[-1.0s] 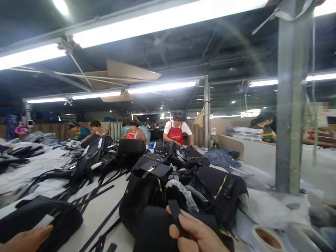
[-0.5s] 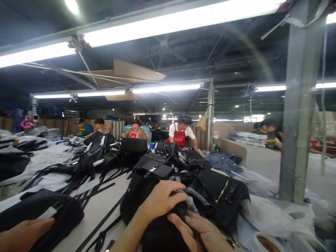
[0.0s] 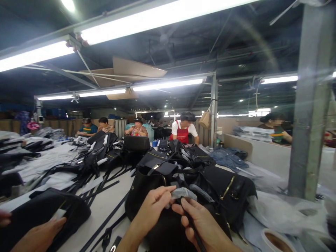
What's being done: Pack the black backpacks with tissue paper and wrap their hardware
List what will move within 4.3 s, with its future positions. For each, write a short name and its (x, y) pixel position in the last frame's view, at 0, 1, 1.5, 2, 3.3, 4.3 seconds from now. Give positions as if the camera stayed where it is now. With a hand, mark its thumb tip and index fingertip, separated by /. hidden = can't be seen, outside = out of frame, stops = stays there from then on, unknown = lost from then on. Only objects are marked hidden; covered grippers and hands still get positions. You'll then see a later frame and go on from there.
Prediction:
black backpack with orange tag: (173, 233) (186, 226) (190, 214) (194, 203) (189, 245) (193, 243)
left hand: (170, 191)/(175, 188) (177, 195)/(170, 191) unknown
right hand: (177, 196)/(177, 197) (183, 214)/(179, 208) unknown

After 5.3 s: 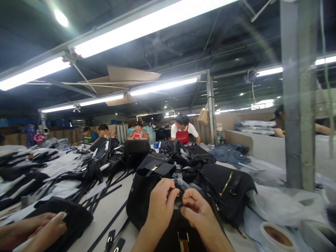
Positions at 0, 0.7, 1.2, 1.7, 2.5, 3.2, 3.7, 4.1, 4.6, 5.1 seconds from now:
black backpack with orange tag: (181, 230) (187, 228) (193, 239) (190, 232) (190, 230) (191, 237) (188, 243) (190, 240) (190, 236) (190, 236)
white tissue paper sheet: hidden hidden hidden hidden hidden hidden hidden hidden outside (280, 232)
stack of tissue sheets: (265, 235) (265, 235) (265, 235) (265, 235) (273, 232) (275, 251) outside outside stops
roll of tape: (277, 237) (277, 237) (277, 237) (277, 237) (277, 237) (260, 228) outside stops
left hand: (175, 191)/(176, 197) (175, 197)/(169, 207) (177, 199)/(176, 205) (171, 210)/(171, 212) (172, 210)/(172, 211) (173, 209)/(172, 209) (174, 210)/(174, 211) stops
right hand: (181, 213)/(186, 205) (184, 239)/(185, 231) outside outside (264, 237)/(262, 240) outside outside outside outside (312, 231)/(320, 239)

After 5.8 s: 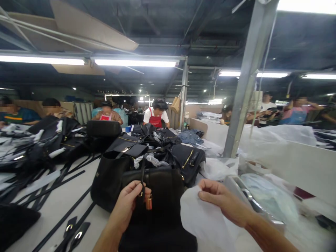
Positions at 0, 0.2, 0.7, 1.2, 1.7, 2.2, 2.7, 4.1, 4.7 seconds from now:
black backpack with orange tag: (156, 212) (156, 213) (151, 215) (150, 210) (150, 206) (152, 200) (152, 198) (156, 205) (155, 208)
white tissue paper sheet: (205, 220) (164, 238) (143, 222) (145, 217) (143, 202) (143, 193) (145, 192) (136, 195) (141, 195)
left hand: (146, 183)/(146, 187) (142, 184)/(141, 193) (140, 198)/(138, 201) (139, 192)/(136, 196) (140, 192)/(135, 197) (142, 185)/(133, 175) (144, 184)/(143, 181) (136, 185)/(132, 188) (139, 188)/(142, 190)
right hand: (199, 194)/(202, 197) (168, 219)/(173, 221) (145, 198)/(141, 193) (153, 202)/(157, 205) (147, 192)/(146, 175) (145, 176)/(148, 164) (156, 181)/(152, 177) (136, 190)/(138, 195) (136, 195)/(141, 195)

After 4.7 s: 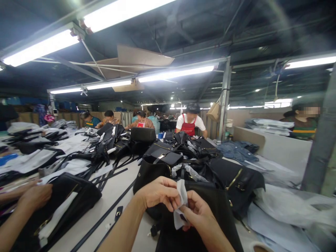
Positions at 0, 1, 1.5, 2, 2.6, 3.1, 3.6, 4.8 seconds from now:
black backpack with orange tag: (197, 224) (197, 227) (196, 230) (193, 232) (197, 232) (196, 229) (195, 229) (203, 218)
white tissue paper sheet: (181, 204) (186, 210) (186, 216) (183, 215) (185, 218) (185, 212) (184, 207) (183, 207)
left hand: (179, 197)/(182, 199) (192, 193)/(188, 199) (187, 198)/(184, 200) (185, 197)/(179, 201) (188, 201)/(184, 206) (189, 197)/(184, 207) (188, 197)/(185, 209) (184, 193)/(178, 190)
right hand: (176, 203)/(179, 204) (188, 194)/(185, 200) (186, 193)/(187, 202) (182, 194)/(182, 202) (185, 192)/(184, 199) (189, 193)/(190, 201) (186, 194)/(189, 193) outside

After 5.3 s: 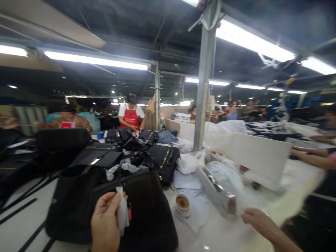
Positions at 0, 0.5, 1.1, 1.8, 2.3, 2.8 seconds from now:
black backpack with orange tag: (135, 215) (135, 217) (134, 220) (131, 224) (131, 222) (132, 220)
white tissue paper sheet: (122, 211) (122, 213) (121, 214) (114, 215) (117, 217) (121, 212)
right hand: (239, 218)/(251, 225) (122, 200)/(129, 205) (122, 200)/(129, 206) (120, 184)/(118, 204) (112, 202)/(113, 192) (117, 197)/(114, 187)

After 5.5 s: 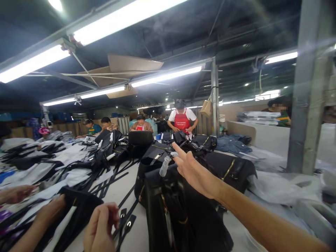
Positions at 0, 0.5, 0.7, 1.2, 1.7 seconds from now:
black backpack with orange tag: (181, 213) (116, 188) (99, 181) (97, 169) (97, 169)
black backpack with gold clasp: (150, 170) (150, 170) (150, 170) (150, 170) (159, 195)
right hand: (189, 147)/(174, 144) (180, 159)/(162, 152) (187, 142)/(174, 139) (185, 174)/(181, 176) (178, 184)/(177, 187)

